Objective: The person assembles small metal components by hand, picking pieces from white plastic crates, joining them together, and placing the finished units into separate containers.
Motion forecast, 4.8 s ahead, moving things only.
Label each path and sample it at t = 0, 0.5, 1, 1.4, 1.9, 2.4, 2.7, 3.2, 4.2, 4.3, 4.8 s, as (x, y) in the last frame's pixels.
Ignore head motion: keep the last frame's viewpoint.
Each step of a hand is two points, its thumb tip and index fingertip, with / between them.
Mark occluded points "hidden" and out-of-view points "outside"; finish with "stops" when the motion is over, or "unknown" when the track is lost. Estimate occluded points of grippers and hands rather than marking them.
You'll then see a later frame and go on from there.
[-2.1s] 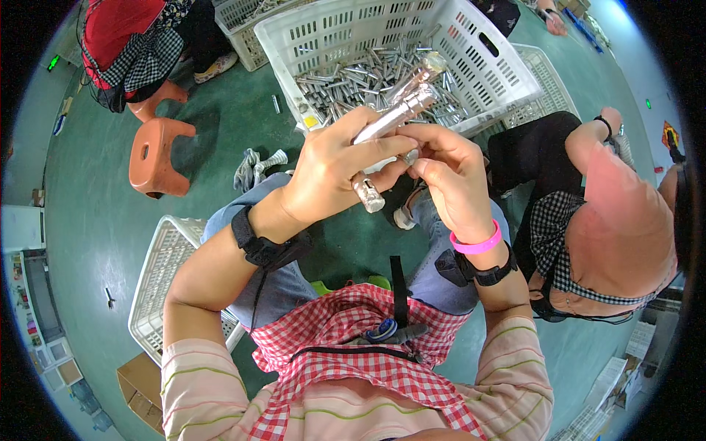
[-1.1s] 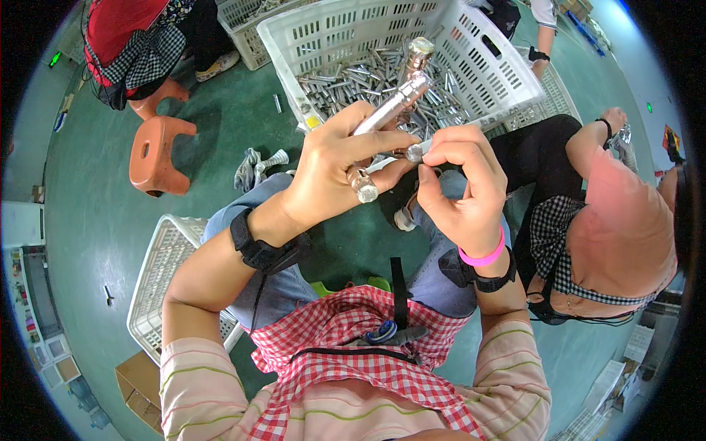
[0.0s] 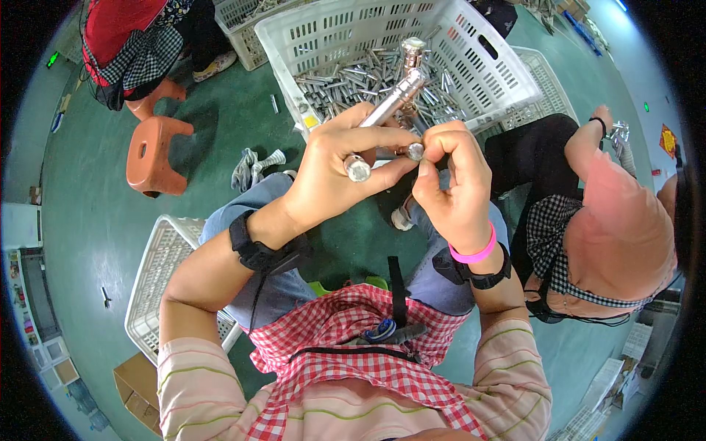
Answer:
chrome tube with round cap: (414, 151) (415, 155) (409, 153) (415, 161) (412, 161) (417, 163) (415, 163) (412, 150) (423, 153) (420, 155) (419, 167)
chrome tube with round cap: (356, 168) (350, 162) (349, 173) (362, 178) (362, 177) (358, 170) (358, 174) (342, 155) (348, 141) (345, 140) (351, 156)
left hand: (401, 166)/(411, 140) (400, 169)/(407, 143) (399, 168)/(408, 139) (400, 174)/(410, 149) (398, 174)/(411, 150) (404, 179)/(414, 150) (403, 179)/(413, 150) (400, 164)/(406, 139) (404, 141)/(409, 139) (401, 139)/(406, 146) (409, 166)/(413, 154)
right hand: (416, 161)/(433, 151) (429, 166)/(441, 161) (430, 175)/(442, 179) (424, 174)/(432, 179) (426, 178)/(429, 178) (423, 179)/(429, 182) (422, 177)/(424, 183) (421, 169)/(429, 147) (448, 133)/(410, 183) (445, 138)/(406, 185) (452, 142)/(392, 187)

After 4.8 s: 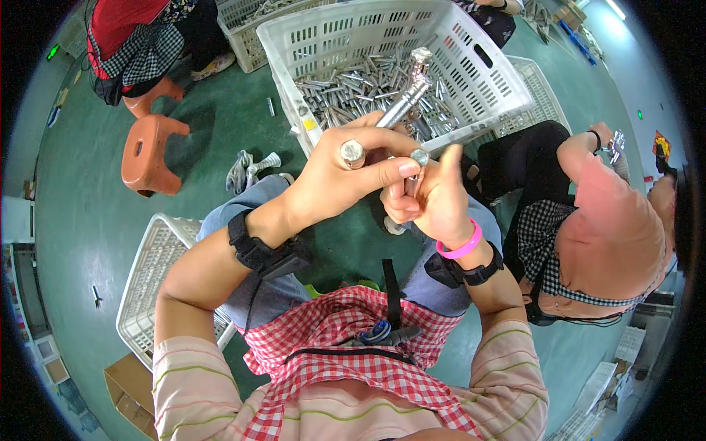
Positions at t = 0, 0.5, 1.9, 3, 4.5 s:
bunch of chrome metal tubes: (407, 97) (411, 104) (406, 107) (401, 108) (407, 111)
chrome tube with round cap: (417, 164) (424, 161) (421, 182) stops
chrome tube with round cap: (352, 153) (361, 180) (367, 194) (369, 202) (368, 192)
left hand: (408, 163)/(411, 152) (406, 172)/(421, 148) (417, 200)/(421, 167) stops
right hand: (448, 141)/(391, 183) (433, 165)/(406, 195) (439, 149)/(396, 175) (444, 156)/(379, 164) (430, 137)/(401, 179)

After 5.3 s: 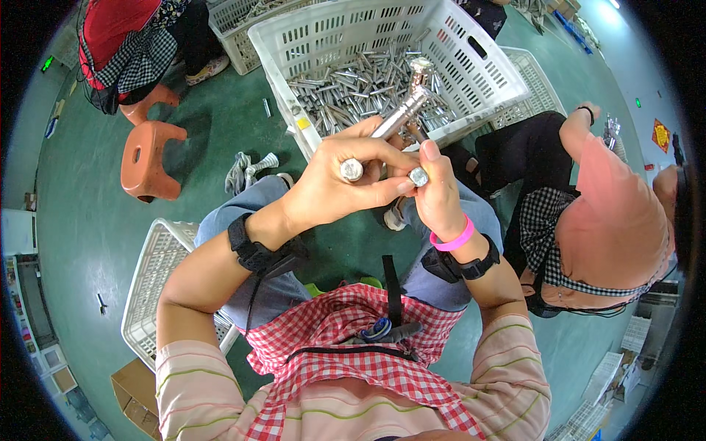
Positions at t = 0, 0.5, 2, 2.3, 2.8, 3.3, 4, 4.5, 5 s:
bunch of chrome metal tubes: (405, 107) (397, 96) (382, 82) (412, 139) (410, 110) (431, 113) (368, 120) (431, 112) (407, 70)
chrome tube with round cap: (418, 176) (417, 163) (388, 120) (364, 142) (333, 93) (156, 266) hidden hidden hidden
chrome tube with round cap: (352, 171) (352, 158) (337, 135) (323, 128) (288, 102) (149, 283) (142, 237) (404, 106) (400, 114)
left hand: (404, 189)/(410, 166) (403, 177)/(408, 159) (385, 149)/(385, 146) (347, 150)/(366, 165) (332, 95)/(350, 92) (160, 267)/(164, 262) (151, 223)/(168, 221) (429, 134)/(411, 139) (414, 123)/(410, 119)
right hand: (428, 136)/(397, 179) (423, 152)/(378, 176) (431, 115)/(437, 83) (413, 139)/(385, 136) (443, 104)/(428, 97) (456, 95)/(437, 89) (383, 112)/(381, 105) (426, 103)/(416, 88) (422, 125)/(435, 102)

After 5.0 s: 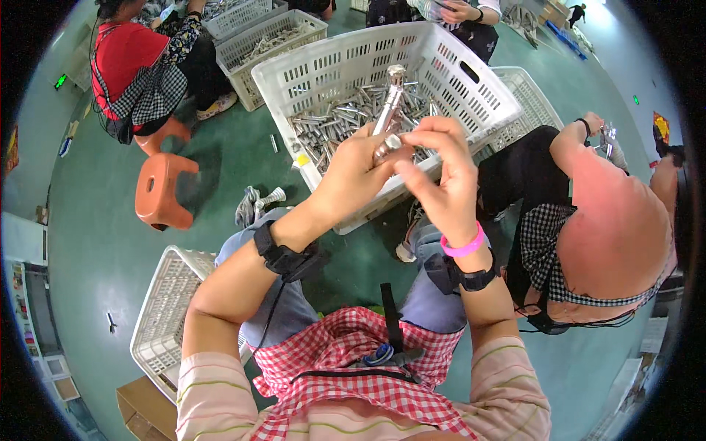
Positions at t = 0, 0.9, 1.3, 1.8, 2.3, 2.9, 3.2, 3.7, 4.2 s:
bunch of chrome metal tubes: (390, 106) (366, 93) (368, 91) (371, 93) (365, 105) (367, 102) (394, 118) stops
chrome tube with round cap: (387, 148) (418, 144) (416, 154) (416, 148) (409, 163) (436, 145) (443, 155) stops
left hand: (400, 155)/(397, 152) (409, 165)/(406, 130) (412, 168)/(404, 141) (408, 163)/(408, 135) (399, 170)/(396, 142) (389, 150)/(397, 138) (392, 157)/(389, 163) (384, 137)/(376, 133) (394, 145)/(384, 131)
right hand: (404, 157)/(414, 135) (413, 155)/(424, 133) (415, 160)/(424, 140) (415, 158)/(425, 140) (402, 169)/(417, 152) (430, 142)/(412, 173) (418, 144)/(409, 149) (415, 146)/(404, 142) (418, 144)/(403, 135)

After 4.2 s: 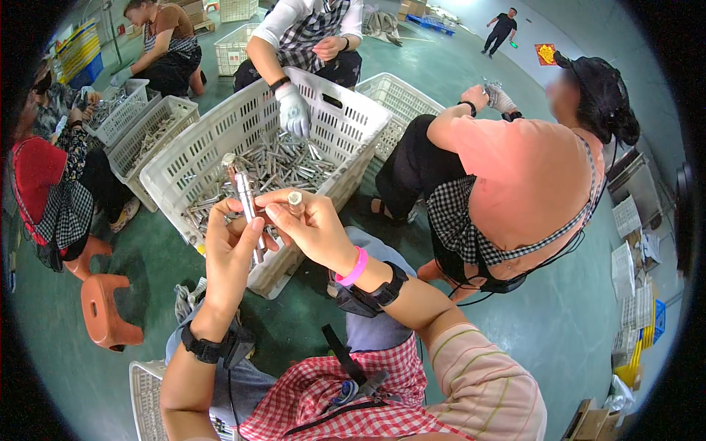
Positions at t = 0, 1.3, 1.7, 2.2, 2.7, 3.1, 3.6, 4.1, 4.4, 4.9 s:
bunch of chrome metal tubes: (245, 196) (216, 190) (219, 190) (227, 186) (236, 187) (238, 188) (236, 193) (233, 202) (225, 195) (236, 201)
chrome tube with round cap: (296, 205) (272, 217) (276, 212) (292, 214) (283, 222) (285, 226) (281, 225) (266, 226) (262, 224) (269, 234)
left hand: (255, 215)/(245, 206) (239, 213)/(253, 205) (244, 213)/(255, 201) (271, 224)/(265, 201) (279, 234)/(275, 209) (281, 236)/(276, 216) (282, 239)/(277, 214) (263, 235)/(266, 214) (260, 229)/(266, 211) (267, 230)/(270, 214)
right hand: (272, 207)/(260, 202) (256, 228)/(260, 229) (285, 193)/(274, 231) (304, 177)/(286, 227) (299, 188)/(272, 237) (291, 203)/(283, 245) (287, 219)/(261, 226) (268, 227)/(255, 223) (267, 224)/(252, 217) (286, 187)/(270, 246)

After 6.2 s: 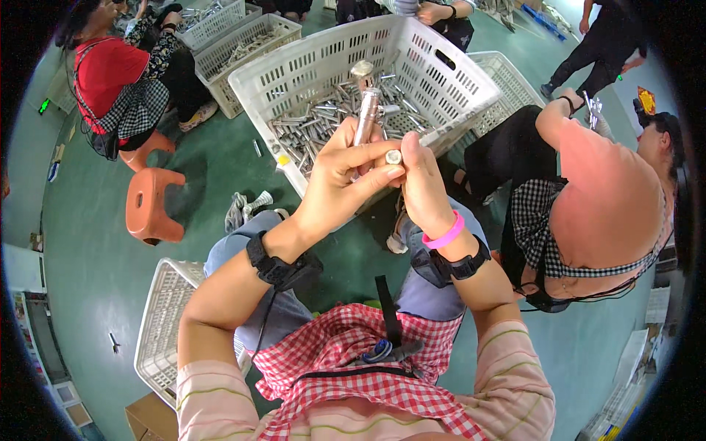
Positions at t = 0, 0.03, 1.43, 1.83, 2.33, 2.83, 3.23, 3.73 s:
bunch of chrome metal tubes: (366, 111) (366, 112) (371, 120) (377, 121) (370, 110) (362, 108) (340, 91) (355, 96)
chrome tube with round cap: (394, 159) (394, 159) (399, 168) (401, 167) (399, 164) (399, 148) (439, 138) (370, 117)
left hand: (395, 169)/(398, 141) (396, 170)/(398, 141) (398, 187)/(399, 157) (398, 184)/(403, 155) (393, 184)/(394, 149) (385, 161)/(394, 135) (365, 131)/(376, 118) (376, 146)/(376, 142)
right hand: (416, 128)/(371, 158) (414, 129)/(373, 160) (414, 137)/(381, 176) (425, 133)/(379, 178) (419, 150)/(379, 186) (407, 145)/(379, 170) (398, 145)/(409, 148) (392, 137)/(392, 93)

